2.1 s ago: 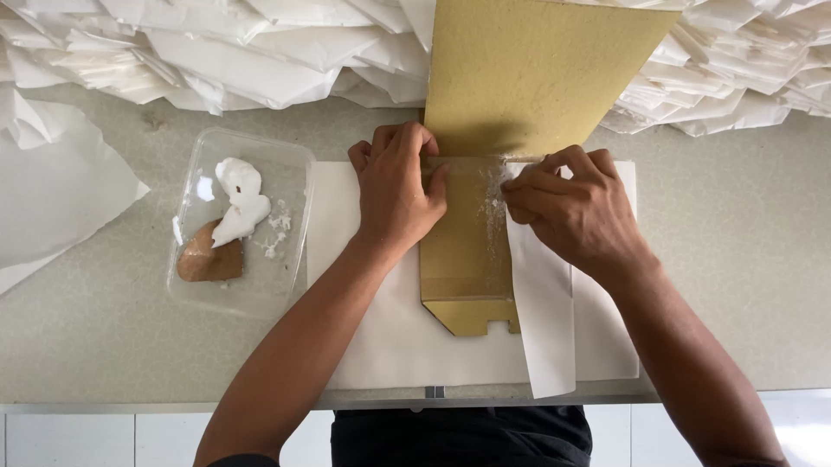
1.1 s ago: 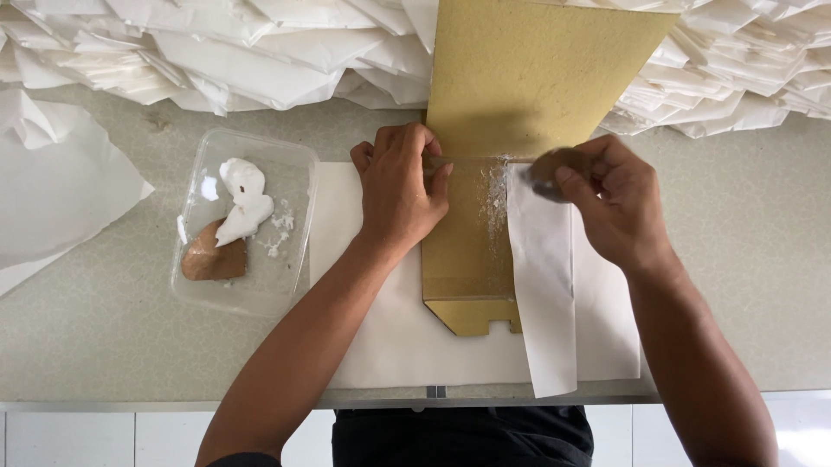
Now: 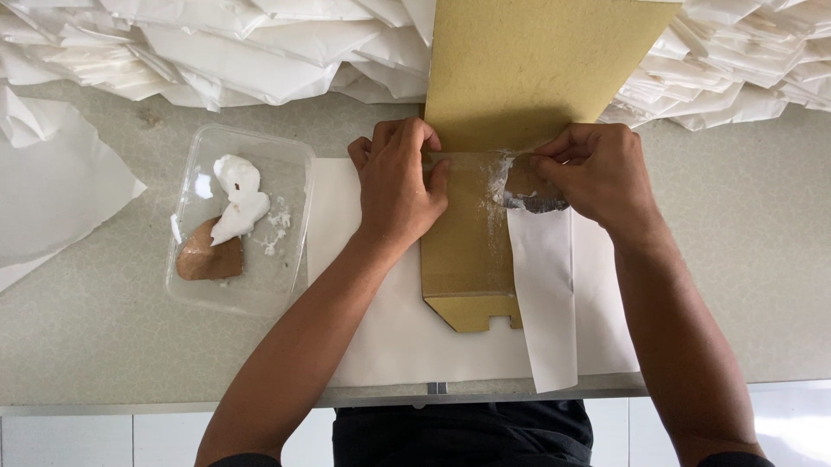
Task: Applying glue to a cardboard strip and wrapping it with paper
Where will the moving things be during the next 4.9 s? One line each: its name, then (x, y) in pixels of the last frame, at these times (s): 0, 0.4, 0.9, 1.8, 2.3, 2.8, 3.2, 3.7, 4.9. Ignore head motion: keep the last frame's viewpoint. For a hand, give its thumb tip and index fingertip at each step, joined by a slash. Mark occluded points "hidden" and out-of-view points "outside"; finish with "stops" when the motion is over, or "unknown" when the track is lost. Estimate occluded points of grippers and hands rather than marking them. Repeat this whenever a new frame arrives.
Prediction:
brown glue spreader with a dark edge: (535, 183) (544, 181) (543, 179) (542, 183) (533, 190) (539, 188) (546, 164) (531, 163) (519, 196)
right hand: (537, 166)/(539, 154) (546, 161)/(544, 147) (554, 157)/(539, 152) (542, 166)/(539, 152) (531, 176)/(525, 162) (537, 171)/(533, 148) (545, 175)/(521, 180) (518, 175)/(503, 181) (508, 202)/(515, 208)

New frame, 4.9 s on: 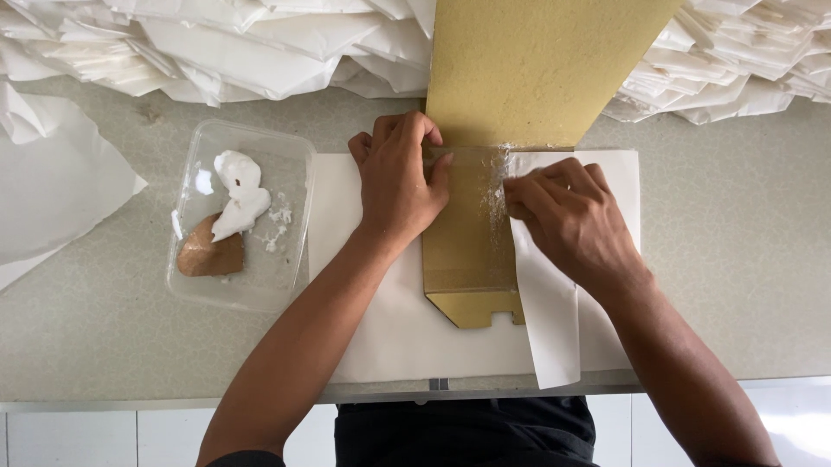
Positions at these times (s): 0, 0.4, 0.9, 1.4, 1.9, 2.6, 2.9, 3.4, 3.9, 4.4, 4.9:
brown glue spreader with a dark edge: (522, 195) (520, 194) (525, 218) (520, 179) (522, 170) (543, 176) (535, 203) (531, 199) (544, 207) (562, 185) (548, 195)
right hand: (511, 201)/(517, 207) (509, 195)/(516, 200) (520, 210)/(527, 221) (522, 181)/(513, 183) (519, 173)/(512, 177) (529, 185)/(526, 168) (525, 199)/(517, 198) (525, 199)/(516, 197) (542, 213)/(532, 203) (571, 172)/(565, 158) (549, 186)/(552, 170)

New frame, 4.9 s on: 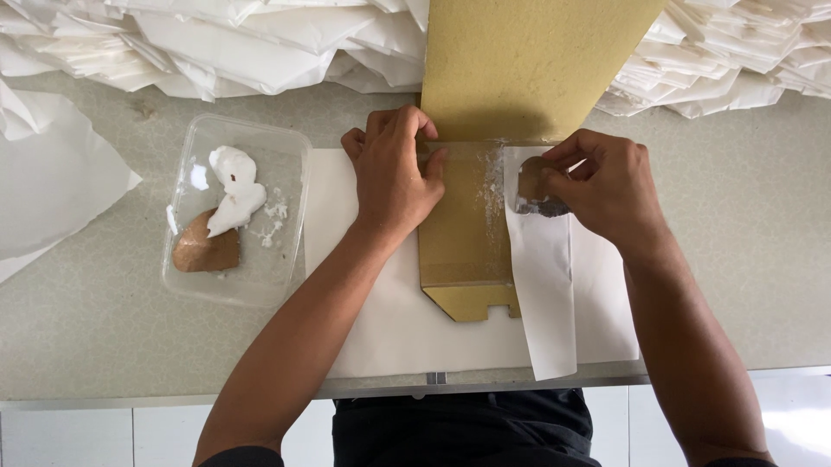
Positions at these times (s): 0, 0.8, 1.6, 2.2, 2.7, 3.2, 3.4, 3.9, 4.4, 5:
brown glue spreader with a dark edge: (543, 187) (545, 185) (553, 183) (548, 188) (534, 189) (540, 169) (528, 176) (535, 186) (548, 199) (532, 179)
right hand: (544, 178)/(547, 162) (542, 174)/(537, 159) (552, 174)/(544, 158) (547, 178)/(539, 160) (529, 180)/(519, 162) (538, 156)/(531, 138) (529, 164)/(520, 151) (520, 205)/(516, 218) (563, 198)/(572, 172) (532, 186)/(517, 200)

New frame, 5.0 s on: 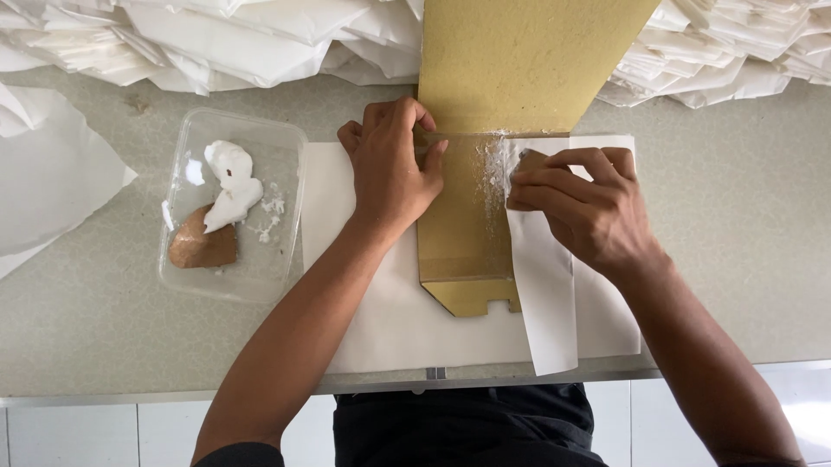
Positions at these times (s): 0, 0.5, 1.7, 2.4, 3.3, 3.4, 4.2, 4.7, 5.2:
brown glue spreader with a dark edge: (532, 173) (528, 161) (519, 172) (244, 189) (292, 153) (339, 159) (541, 190) (530, 204) (526, 204)
left hand: (439, 146)/(427, 131) (453, 163)/(430, 128) (449, 166)/(431, 130) (473, 161)/(428, 125) (440, 151)/(399, 141) (427, 148)/(389, 156) (456, 160)/(427, 131) stops
right hand: (532, 180)/(517, 193) (534, 176)/(513, 193) (516, 185)/(504, 195) (261, 181)/(251, 210) (298, 147)/(303, 122) (352, 155)/(365, 127) (537, 195)/(528, 221) (519, 207)/(515, 227) (513, 199)/(513, 219)

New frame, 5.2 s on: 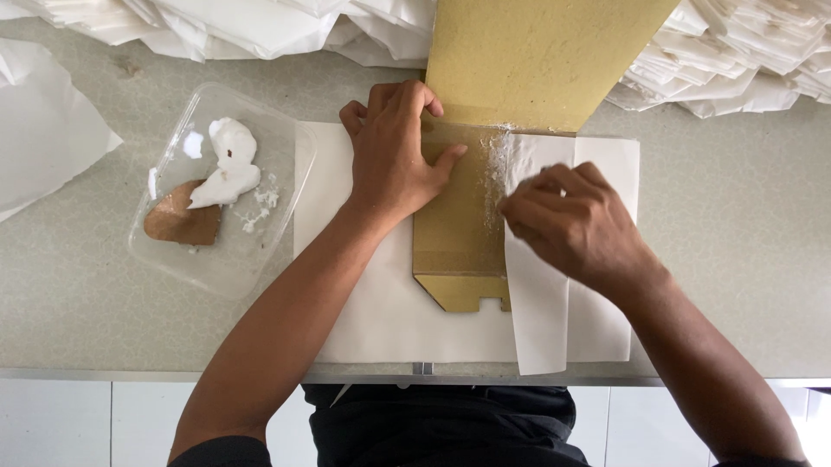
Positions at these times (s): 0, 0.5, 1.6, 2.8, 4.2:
brown glue spreader with a dark edge: (530, 201) (527, 195) (539, 194) (547, 222) (545, 183)
right hand: (516, 195)/(515, 216) (526, 194)/(507, 212) (515, 204)/(509, 209) (532, 225)/(532, 207) (543, 166)/(526, 158)

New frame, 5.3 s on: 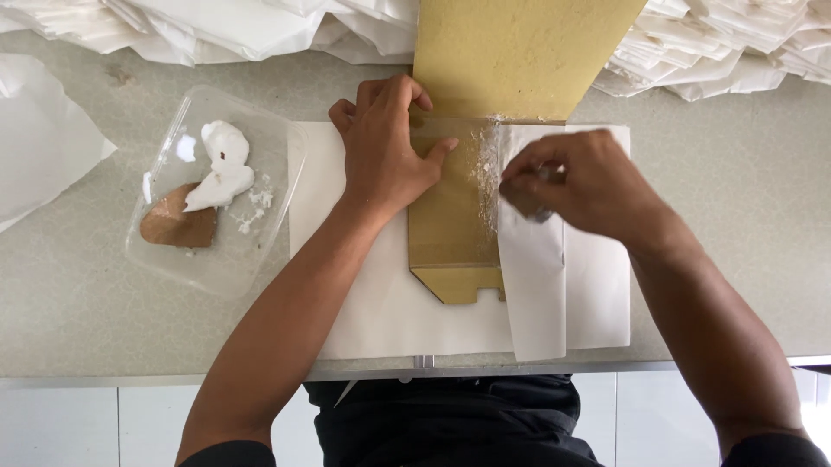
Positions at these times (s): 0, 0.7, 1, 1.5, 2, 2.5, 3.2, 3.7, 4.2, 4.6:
brown glue spreader with a dark edge: (530, 195) (523, 206) (517, 231) (516, 231) (528, 254) (560, 214) (525, 212) (530, 232) (520, 297) (517, 266)
right hand: (522, 179)/(505, 177) (503, 194)/(494, 203) (501, 223)/(492, 227) (514, 231)/(499, 238) (530, 249)/(561, 249) (570, 220)/(585, 243) (524, 227)/(503, 234) (525, 250)/(509, 255) (526, 301)/(553, 313) (531, 262)/(556, 261)

